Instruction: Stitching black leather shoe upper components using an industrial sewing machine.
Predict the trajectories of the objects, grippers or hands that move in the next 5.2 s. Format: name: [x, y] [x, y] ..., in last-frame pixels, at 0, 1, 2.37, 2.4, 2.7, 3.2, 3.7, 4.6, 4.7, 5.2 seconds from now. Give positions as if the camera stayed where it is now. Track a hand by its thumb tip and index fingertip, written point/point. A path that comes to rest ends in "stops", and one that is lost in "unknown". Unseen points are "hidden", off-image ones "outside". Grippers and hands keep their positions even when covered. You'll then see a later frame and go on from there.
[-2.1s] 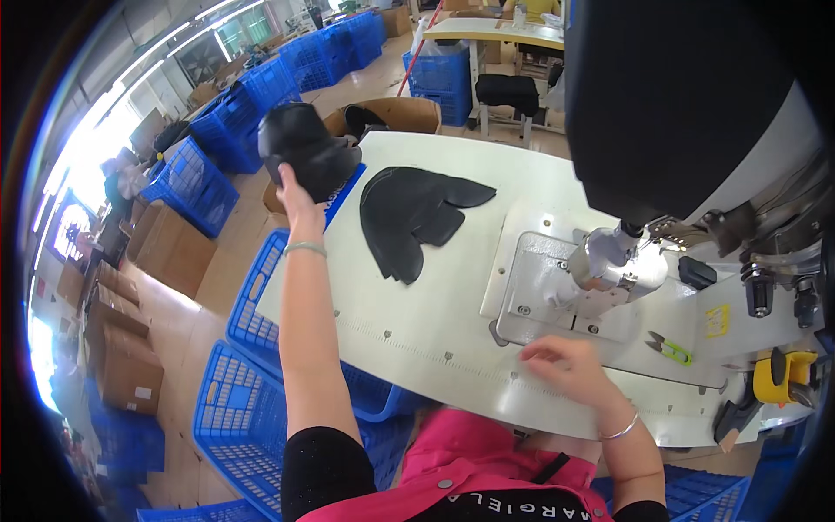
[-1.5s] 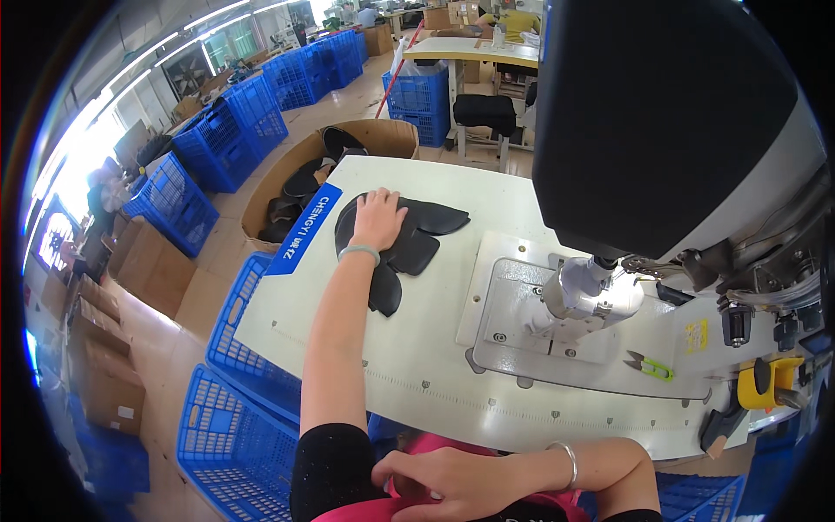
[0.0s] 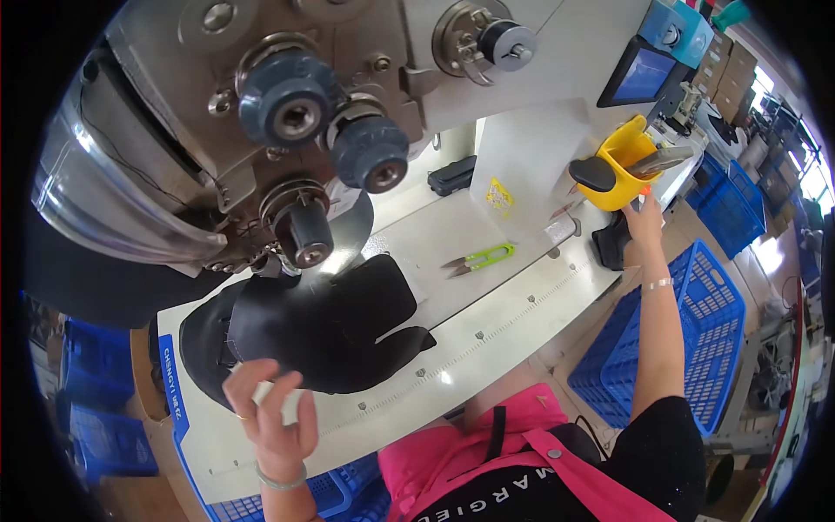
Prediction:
black leather vamp piece with tongue: [320, 326] [320, 326] [320, 326] [320, 326] [320, 326] [320, 326] [320, 326] [336, 312] [339, 304] [351, 308]
black leather quarter piece with tan lining: hidden [422, 321] [450, 276] [449, 276] [449, 275] [459, 274] [499, 255] [442, 315] [416, 291] [394, 285]
green thread snips: [480, 260] [467, 269] [509, 395] [509, 395] [512, 404] [520, 272] [506, 271] stops
left hand: [302, 394]/[291, 376] [387, 427]/[404, 411] [471, 387]/[468, 380] [471, 387]/[468, 380] [470, 385]/[469, 378] [454, 397]/[449, 388] [436, 411]/[441, 384] [326, 379]/[319, 333] [334, 353]/[363, 314] [348, 324]/[357, 309]
right hand: [626, 200]/[641, 189] [481, 284]/[470, 252] [492, 389]/[504, 414] [493, 387]/[505, 413] [494, 390]/[508, 413] [529, 284]/[523, 259] [435, 364]/[436, 348] [412, 298]/[380, 287] [400, 280]/[368, 267] [388, 270]/[373, 246]

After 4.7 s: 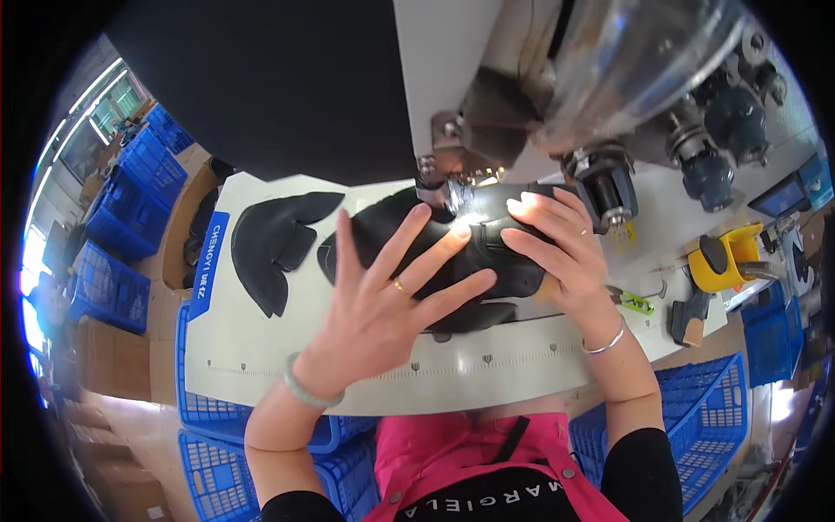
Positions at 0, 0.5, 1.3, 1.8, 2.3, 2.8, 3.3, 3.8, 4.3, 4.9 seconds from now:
black leather vamp piece with tongue: [450, 258] [462, 268] [464, 275] [469, 277] [478, 255] [452, 280] [464, 285] [468, 287] [470, 282] [471, 281]
black leather quarter piece with tan lining: [538, 281] [518, 265] [514, 266] [510, 254] [533, 240] hidden hidden hidden hidden hidden
left hand: [420, 304]/[476, 279] [448, 281]/[478, 271] [439, 292]/[468, 260] [448, 304]/[461, 251] [487, 317]/[470, 248] [389, 283]/[432, 224] [405, 291]/[444, 239] [405, 290]/[446, 237] [406, 268]/[438, 222] [409, 267]/[438, 223]
right hand: [524, 263]/[506, 237] [515, 248]/[516, 219] [512, 250]/[510, 217] [513, 246]/[503, 222] [577, 204]/[569, 207] [508, 279]/[489, 237] [516, 259]/[494, 231] [517, 254]/[492, 229] [515, 238]/[491, 212] [515, 237]/[491, 211]

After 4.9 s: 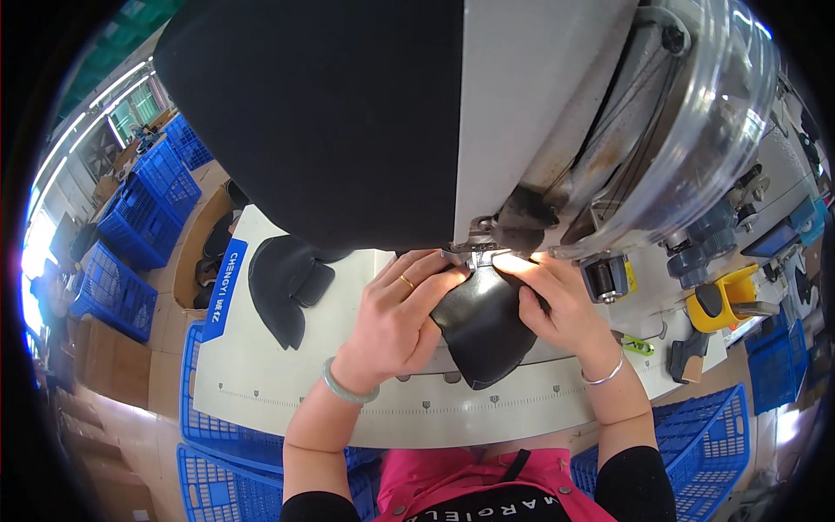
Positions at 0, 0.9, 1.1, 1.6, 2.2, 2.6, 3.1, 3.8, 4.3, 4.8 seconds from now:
black leather vamp piece with tongue: [483, 326] [454, 304] [453, 308] [456, 304] [451, 299] [448, 294] [477, 290] [485, 292] [490, 293] [494, 283]
black leather quarter piece with tan lining: hidden hidden hidden hidden hidden hidden [467, 374] [468, 378] [506, 395] [494, 388]
left hand: [428, 314]/[456, 275] [450, 278]/[439, 223] [448, 280]/[435, 222] [449, 274]/[436, 225] [452, 273]/[444, 222] [380, 280]/[423, 256] [443, 356]/[471, 322] [454, 343]/[478, 325] [460, 352]/[481, 325] [456, 352]/[482, 330]
right hand: [524, 287]/[504, 264] [551, 308]/[503, 272] [546, 298]/[504, 271] [539, 290]/[506, 266] [534, 290]/[507, 265] [527, 283]/[513, 274] [520, 278]/[502, 260] [555, 267]/[562, 243] [525, 312]/[510, 314] [524, 295]/[512, 308]

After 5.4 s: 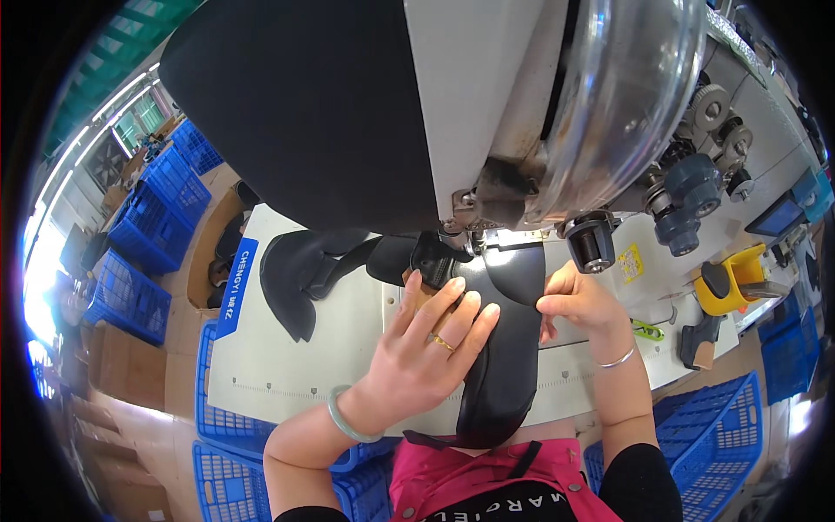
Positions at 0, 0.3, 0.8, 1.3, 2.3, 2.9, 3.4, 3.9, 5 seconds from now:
black leather vamp piece with tongue: [498, 269] [501, 266] [504, 263] [502, 259] [492, 262] [485, 257] [534, 275] [376, 346] [539, 382]
black leather quarter piece with tan lining: [498, 376] [485, 373] [438, 361] [384, 311] [384, 272] [428, 258] [460, 249] [314, 358] [454, 439]
left hand: [466, 340]/[489, 312] [457, 328]/[481, 305] [435, 301]/[467, 278] [460, 326]/[472, 290] [450, 292]/[470, 280] [448, 273]/[458, 255] [449, 221]/[456, 205] [261, 351]/[278, 376] [441, 336]/[456, 317]
right hand: [535, 304]/[538, 320] [528, 307]/[530, 325] [511, 299]/[513, 324] [495, 290]/[490, 314] [514, 282]/[506, 269] [517, 282]/[502, 256] [554, 266]/[548, 236] [445, 323]/[408, 342] [454, 358]/[459, 383]

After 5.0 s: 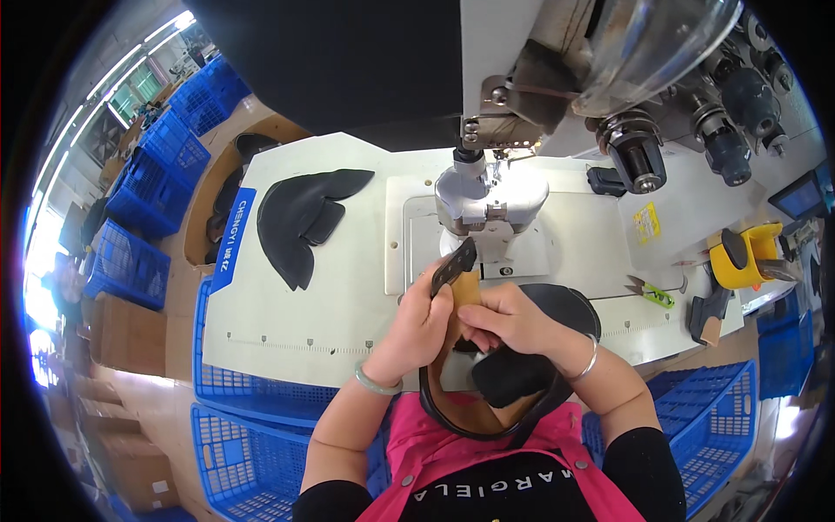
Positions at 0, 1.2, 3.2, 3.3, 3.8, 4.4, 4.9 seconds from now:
black leather vamp piece with tongue: [548, 339] [517, 362] [503, 288] [502, 250] [511, 225] [515, 224] [510, 232]
black leather quarter piece with tan lining: [457, 398] [451, 412] [481, 381] [511, 313] [523, 294] [523, 290] [533, 305]
left hand: [446, 285]/[462, 266] [457, 279]/[458, 295] [449, 350]/[454, 305] [461, 286]/[482, 229] [483, 285]/[491, 235] [480, 287]/[490, 231] [488, 312]/[496, 238]
right hand: [459, 309]/[464, 336] [482, 290]/[499, 281] [510, 260]/[525, 256] [526, 217]/[544, 217] [526, 215]/[536, 212] [527, 213]/[538, 218] [527, 217]/[538, 224]

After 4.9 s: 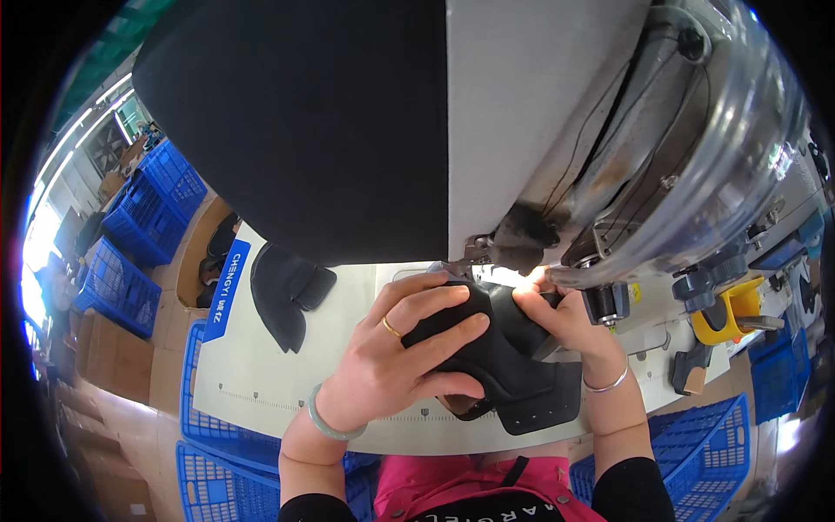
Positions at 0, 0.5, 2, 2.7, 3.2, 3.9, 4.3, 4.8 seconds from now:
black leather vamp piece with tongue: [496, 313] [496, 311] [501, 307] [503, 303] [472, 293] [479, 301] [488, 302] [497, 294]
black leather quarter piece with tan lining: [515, 381] [502, 367] [505, 363] [507, 359] [509, 360] [512, 360] [510, 371] [504, 354]
left hand: [473, 389]/[482, 326] [469, 374]/[473, 320] [471, 360]/[471, 310] [476, 358]/[472, 306] [451, 365]/[456, 342] [449, 341]/[468, 307] [444, 347]/[470, 322] [441, 323]/[470, 301]
right hand: [513, 295]/[523, 301] [513, 295]/[524, 298] [516, 283]/[531, 297] [540, 271]/[550, 277] [521, 316]/[534, 303] [526, 299]/[530, 309] [525, 298]/[527, 300] [526, 286]/[530, 286]

